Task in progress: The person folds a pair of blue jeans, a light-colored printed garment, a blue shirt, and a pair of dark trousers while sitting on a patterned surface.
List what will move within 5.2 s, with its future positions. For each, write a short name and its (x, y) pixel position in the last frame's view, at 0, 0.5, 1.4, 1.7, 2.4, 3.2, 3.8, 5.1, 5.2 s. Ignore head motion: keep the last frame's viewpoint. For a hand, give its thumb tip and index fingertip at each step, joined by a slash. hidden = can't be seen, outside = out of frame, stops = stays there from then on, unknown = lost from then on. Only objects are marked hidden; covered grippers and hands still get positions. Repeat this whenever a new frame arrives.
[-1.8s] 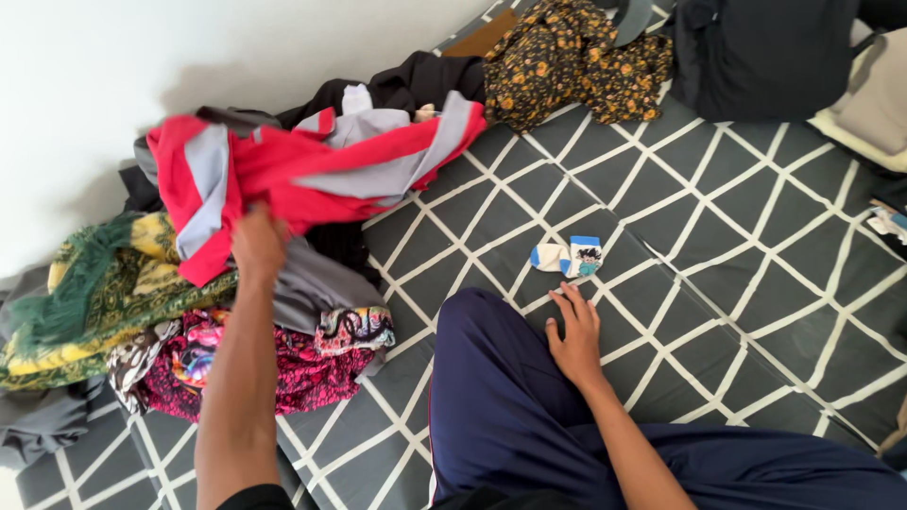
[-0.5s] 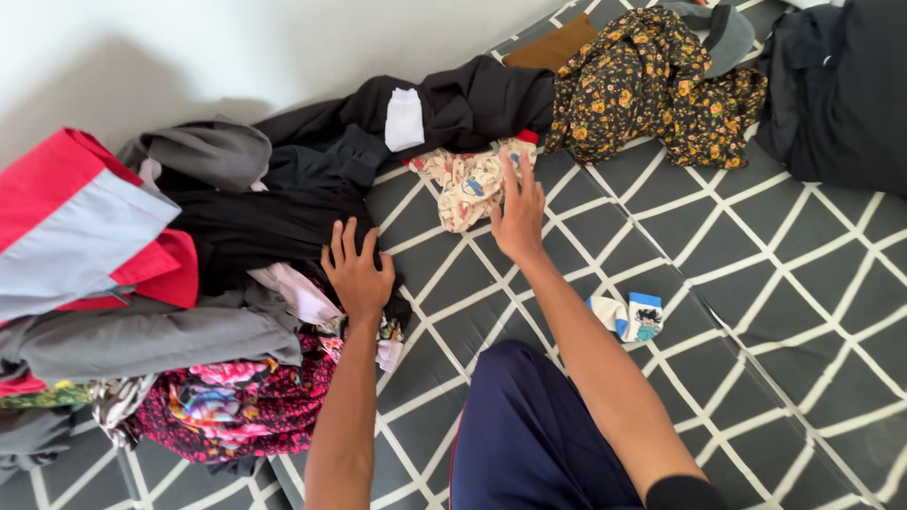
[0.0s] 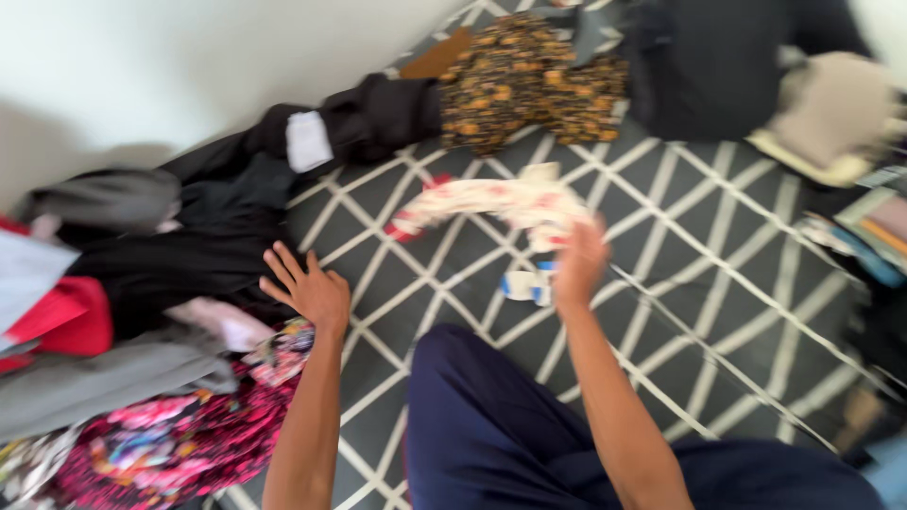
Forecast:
cream car-print baby pants: (510, 203) (880, 394) outside outside outside (719, 255) (743, 202) (656, 291) (653, 293)
white and blue sock: (529, 285) (562, 279) (337, 170) stops
left hand: (335, 270)/(315, 251) (545, 291)/(558, 277) (834, 282)/outside (806, 237)/(814, 226) (765, 146)/(798, 124) (627, 343)/(634, 330) (598, 265)/(595, 258) (513, 244)/(490, 236) (516, 244)/(493, 245)
right hand: (577, 227)/(566, 226) (802, 341)/(781, 338) outside outside outside (743, 260)/(742, 273) (832, 156)/(844, 165) (756, 303)/(767, 307) (750, 295)/(756, 302)

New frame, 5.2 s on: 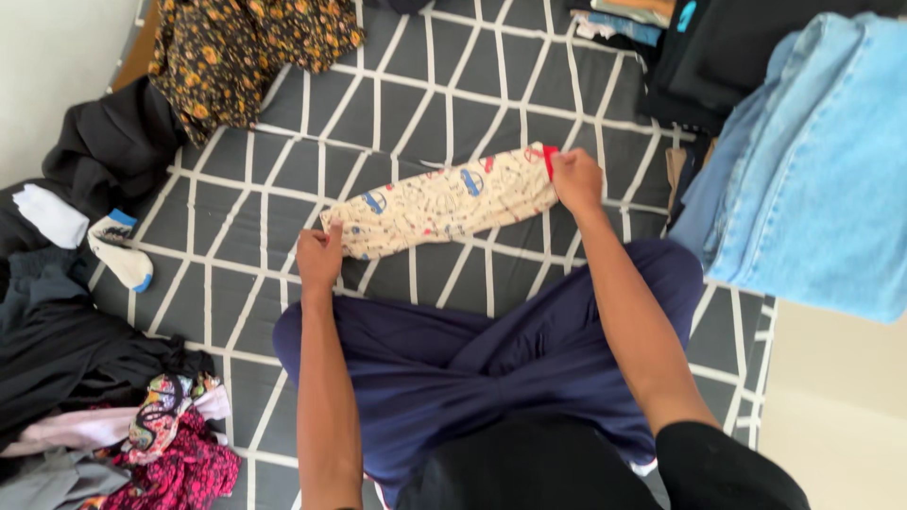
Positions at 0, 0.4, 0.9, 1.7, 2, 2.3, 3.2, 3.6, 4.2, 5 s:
cream car-print baby pants: (439, 204) (445, 196) (444, 203) (446, 207) (448, 207) (465, 209) (459, 199) (451, 199) (448, 213) (484, 202)
left hand: (336, 221)/(320, 232) (339, 212)/(332, 231) (324, 217)/(322, 229) (344, 219)/(331, 239) (336, 220)/(318, 224) (384, 227)/(384, 209) (367, 210)/(352, 180) (359, 207)/(348, 180) (347, 231)/(334, 247) (427, 209)/(406, 219)
right hand: (555, 157)/(564, 161) (566, 145)/(574, 151) (573, 171)/(581, 170) (551, 166)/(570, 174) (555, 171)/(567, 159) (409, 246)/(402, 226) (388, 222)/(381, 193) (540, 159)/(541, 130) (465, 222)/(464, 189) (514, 182)/(510, 184)

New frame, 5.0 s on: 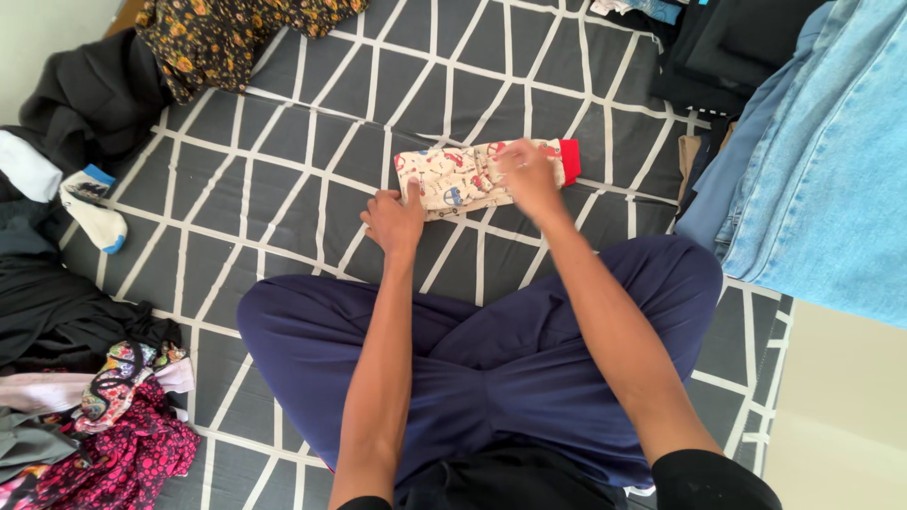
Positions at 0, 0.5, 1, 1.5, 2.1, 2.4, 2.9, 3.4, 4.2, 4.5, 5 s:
cream car-print baby pants: (475, 177) (412, 175) (454, 175) (467, 186) (449, 168) (456, 187) (461, 179) (467, 186) (463, 189) (461, 186) (460, 163)
left hand: (414, 182)/(393, 191) (369, 172)/(355, 164) (418, 172)/(400, 174) (447, 204)/(450, 199) (460, 192)/(453, 158) (439, 198)/(422, 168) (451, 217)/(442, 224) (445, 218)/(435, 201) (427, 164)/(423, 170) (414, 167)/(413, 180) (453, 169)/(441, 161)
right hand: (508, 156)/(503, 159) (517, 126)/(506, 127) (516, 171)/(512, 187) (471, 187)/(487, 173) (464, 183)/(472, 143) (480, 180)/(488, 152) (495, 208)/(502, 206) (512, 186)/(506, 183) (489, 147)/(493, 153) (500, 150)/(503, 170) (475, 159)/(477, 152)

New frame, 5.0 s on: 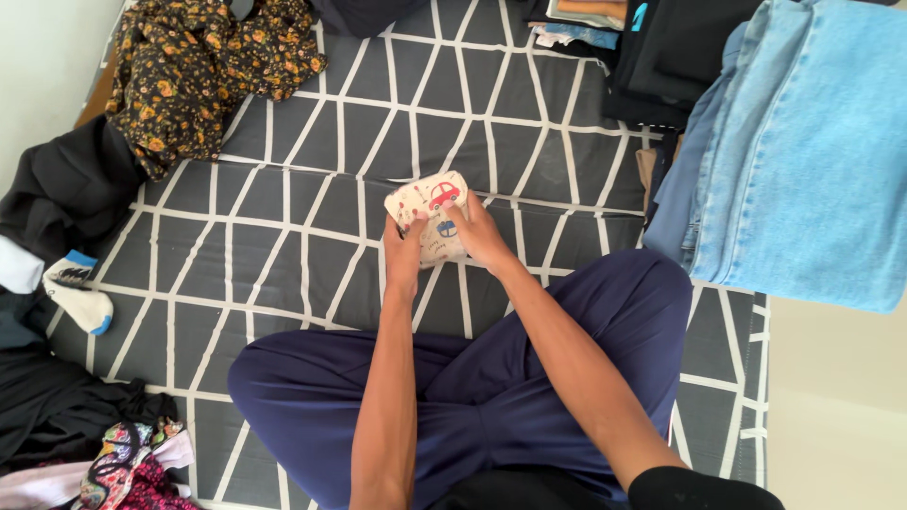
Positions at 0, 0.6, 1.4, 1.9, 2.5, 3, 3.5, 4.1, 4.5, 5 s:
cream car-print baby pants: (429, 213) (594, 42) outside outside stops
pink floral garment: (142, 493) (142, 493) (142, 493) (142, 493) (142, 493) outside outside (183, 474) (186, 490) (168, 496)
left hand: (425, 216)/(413, 208) (549, 69)/(546, 54) outside (378, 149)/(378, 155) outside outside outside outside outside outside
right hand: (445, 204)/(447, 196) (605, 73)/(614, 56) outside (427, 140)/(422, 134) (205, 448)/(202, 443) outside (154, 503)/(139, 501) (192, 445)/(178, 442) (207, 457)/(191, 454) (166, 415)/(157, 412)

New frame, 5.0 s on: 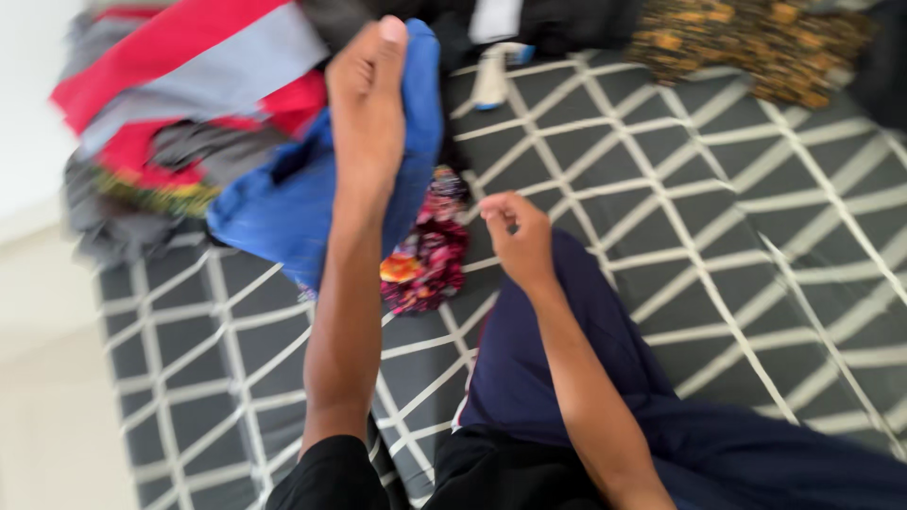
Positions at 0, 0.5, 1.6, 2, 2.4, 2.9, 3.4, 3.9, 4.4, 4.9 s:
blue striped boxer briefs: (333, 177) outside (812, 309) (854, 358) (838, 329) outside (761, 254) (757, 234) (715, 220) (730, 279)
left hand: (387, 23)/(387, 70) (869, 204)/outside (815, 226)/(871, 230) (888, 306)/outside (776, 210)/(798, 207) (770, 196)/(799, 183) (768, 362)/(773, 326) (718, 262)/(707, 258) (672, 228)/(644, 229) (677, 218)/(664, 204)
right hand: (487, 214)/(483, 205) (825, 217)/outside (900, 360)/outside outside outside outside (848, 307)/(863, 328) (860, 202)/(861, 204) (769, 204)/(790, 205) (814, 314)/(819, 322)

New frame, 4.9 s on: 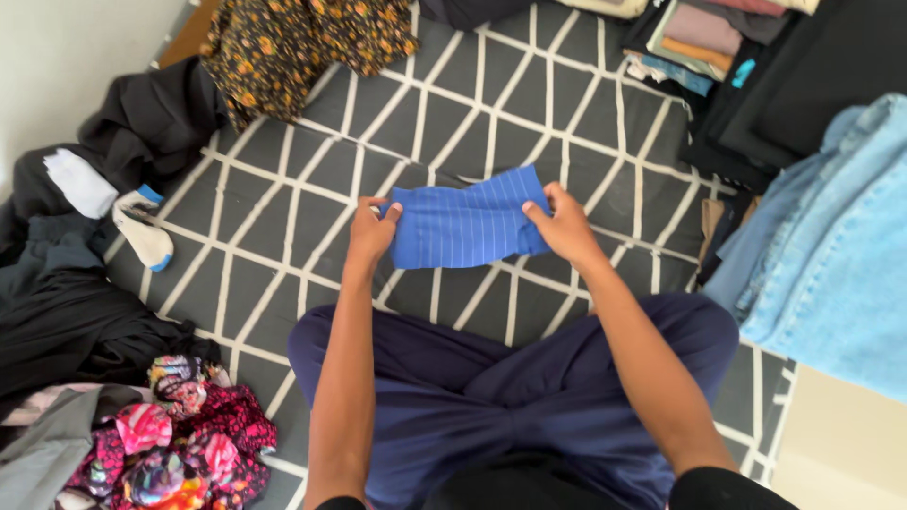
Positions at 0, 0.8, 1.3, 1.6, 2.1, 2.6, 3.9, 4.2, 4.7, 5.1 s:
blue striped boxer briefs: (465, 222) (470, 228) (465, 224) (467, 226) (466, 226) (462, 229) (469, 232) (465, 239) (466, 235) (467, 242)
left hand: (395, 208)/(380, 203) (407, 199)/(398, 200) (402, 205)/(396, 207) (411, 213)/(402, 212) (406, 216)/(393, 202) (398, 206)/(394, 201) (421, 221)/(411, 193) (392, 245)/(388, 228) (416, 268)/(401, 280) (409, 279)/(394, 272)
right hand: (527, 204)/(537, 205) (526, 184)/(531, 184) (513, 179)/(516, 170) (512, 176)/(513, 172) (515, 181)/(515, 175) (511, 204)/(509, 185) (510, 210)/(510, 181) (534, 233)/(538, 208) (539, 247)/(546, 259) (549, 260)/(556, 253)

